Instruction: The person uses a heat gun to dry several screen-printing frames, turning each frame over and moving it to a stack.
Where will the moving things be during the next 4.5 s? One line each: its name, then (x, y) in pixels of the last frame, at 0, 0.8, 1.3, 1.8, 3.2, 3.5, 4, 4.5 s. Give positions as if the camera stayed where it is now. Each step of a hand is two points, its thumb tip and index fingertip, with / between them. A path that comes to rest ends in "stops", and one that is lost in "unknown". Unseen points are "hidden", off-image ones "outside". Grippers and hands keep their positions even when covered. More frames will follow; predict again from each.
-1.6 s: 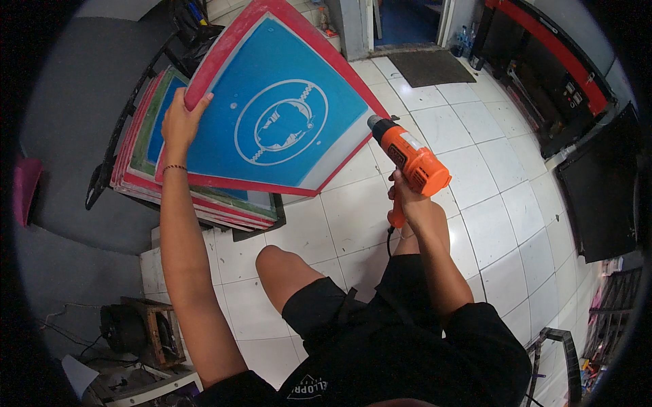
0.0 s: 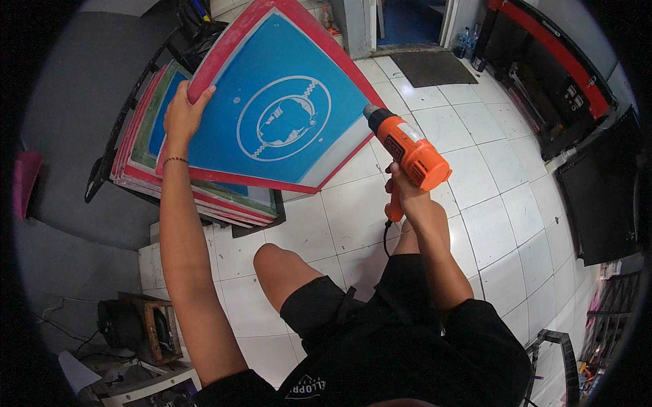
orange heat gun: (409, 151) (405, 157) (405, 160) (404, 161) hidden (405, 168) stops

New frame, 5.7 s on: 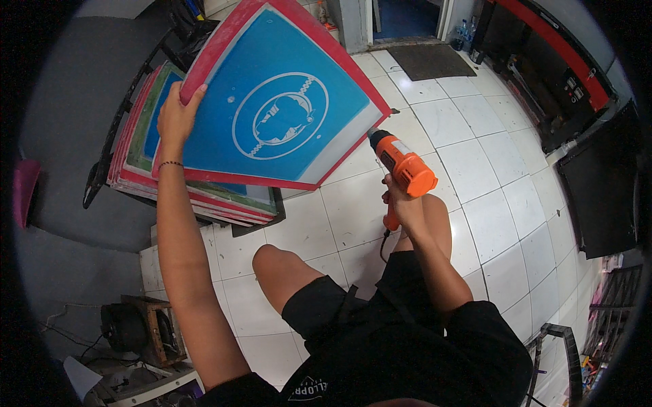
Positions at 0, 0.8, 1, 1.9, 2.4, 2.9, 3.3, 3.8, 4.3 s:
blue screen-printing frame with round logo: (276, 107) (277, 107) (276, 107) (278, 106) (276, 105) (272, 109) (272, 107) (272, 108) (279, 126)
orange heat gun: (403, 165) (404, 164) (403, 163) (406, 165) (393, 180) (339, 210) (370, 197) (375, 185) (436, 147)
left hand: (205, 86)/(187, 87) (205, 85)/(186, 87) (205, 86)/(186, 86) (205, 85)/(187, 86) (199, 82)/(189, 84) (200, 80)/(192, 88) (199, 83)/(190, 90) (193, 85)/(188, 91) (232, 99)/(243, 71)
right hand: (385, 177)/(390, 177) (386, 176)/(391, 176) (386, 177)/(391, 177) (388, 181)/(393, 180) (373, 209)/(375, 191) (330, 246)/(332, 226) (357, 211)/(360, 208) (362, 194)/(364, 195) (420, 154)/(419, 156)

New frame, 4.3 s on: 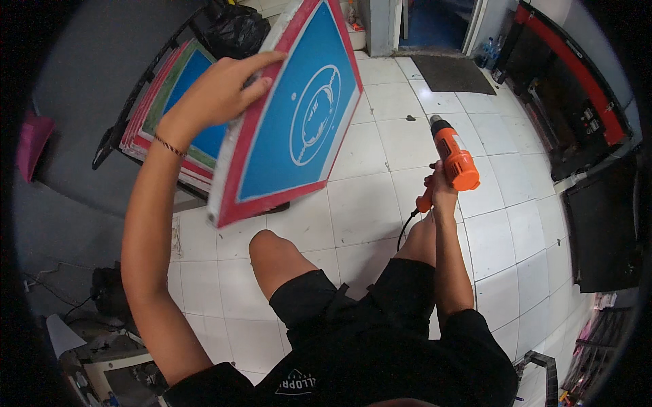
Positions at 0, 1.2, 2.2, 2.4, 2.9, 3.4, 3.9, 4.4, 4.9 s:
blue screen-printing frame with round logo: (309, 112) (319, 73) (309, 81) stops
orange heat gun: (453, 158) (491, 173) (429, 188) (402, 176) (356, 165) (335, 179) (393, 117) (387, 167) (367, 185)
left hand: (267, 78)/(281, 53) (268, 48)/(259, 45) (261, 40)/(253, 43) (261, 38)/(255, 37) (266, 43)/(260, 30) (267, 42)/(259, 41) (261, 48)/(251, 49) stops
right hand: (436, 162)/(436, 164) (474, 178)/(474, 174) (414, 211)/(415, 201) (377, 207)/(379, 189) (335, 201)/(339, 182) (319, 212)/(320, 190) (364, 143)/(370, 134) (368, 181)/(375, 183) (353, 195)/(359, 197)

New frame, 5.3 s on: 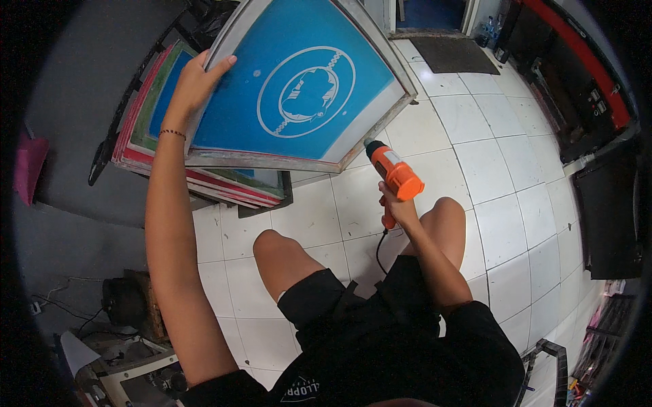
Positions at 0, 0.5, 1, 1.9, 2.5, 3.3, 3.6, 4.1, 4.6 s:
orange heat gun: (394, 173) (372, 186) (329, 199) (382, 198) (409, 204) (418, 212) (408, 210) (398, 211) (405, 217)
left hand: (235, 58)/(224, 55) (240, 52)/(229, 54) (242, 48)/(237, 56) (249, 82)/(224, 41) (234, 88)/(215, 50) (227, 77)/(217, 68) (219, 74)/(215, 71) (223, 83)/(222, 83) (228, 83)/(228, 83)
right hand: (379, 186)/(384, 185) (360, 201)/(364, 199) (325, 235)/(326, 214) (362, 233)/(365, 210) (391, 247)/(388, 217) (403, 254)/(401, 227) (390, 252)/(389, 224) (379, 254)/(378, 232) (387, 265)/(389, 223)

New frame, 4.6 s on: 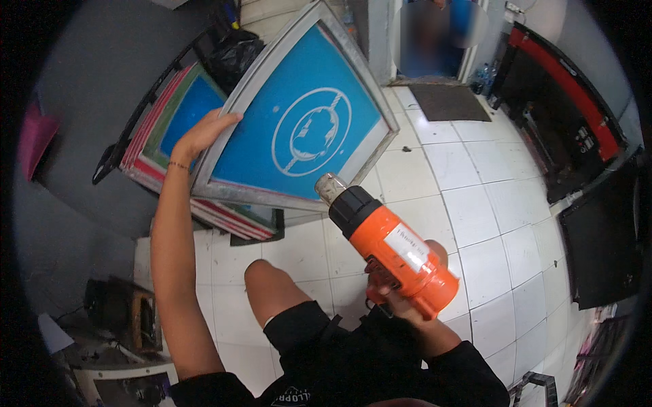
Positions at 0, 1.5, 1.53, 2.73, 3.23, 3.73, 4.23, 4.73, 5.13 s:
orange heat gun: (391, 247) (386, 240) (386, 242) (385, 234) (382, 239) (387, 242) (394, 238) stops
left hand: (243, 113)/(241, 113) (232, 84)/(233, 84) (235, 81)/(235, 82) (251, 79)/(239, 92) stops
right hand: (373, 289)/(376, 254) (357, 279)/(364, 252) (357, 279)/(365, 252) (355, 270)/(363, 249) (354, 280)/(357, 255) (359, 278)/(359, 256) (366, 276)/(372, 253) (369, 277)/(372, 254) (371, 269)/(375, 251)

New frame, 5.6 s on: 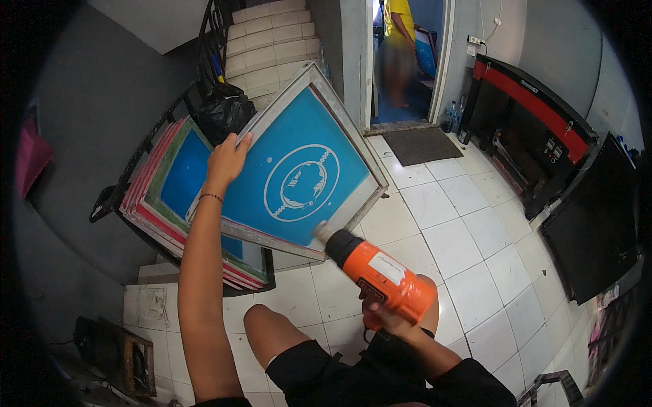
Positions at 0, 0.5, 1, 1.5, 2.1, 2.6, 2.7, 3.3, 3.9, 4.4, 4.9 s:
orange heat gun: (378, 274) (389, 271) (392, 279) (391, 272) (377, 278) (381, 273) (385, 272) (357, 272) (356, 267) (354, 266) (356, 254)
right hand: (361, 307)/(363, 289) (369, 302)/(372, 284) (377, 306)/(377, 295) (371, 299)/(375, 287) (366, 311)/(365, 293) (368, 306)/(369, 285) (364, 306)/(366, 284) (347, 307)/(350, 284) (346, 298)/(347, 283) (342, 298)/(345, 282) (344, 282)/(349, 262)

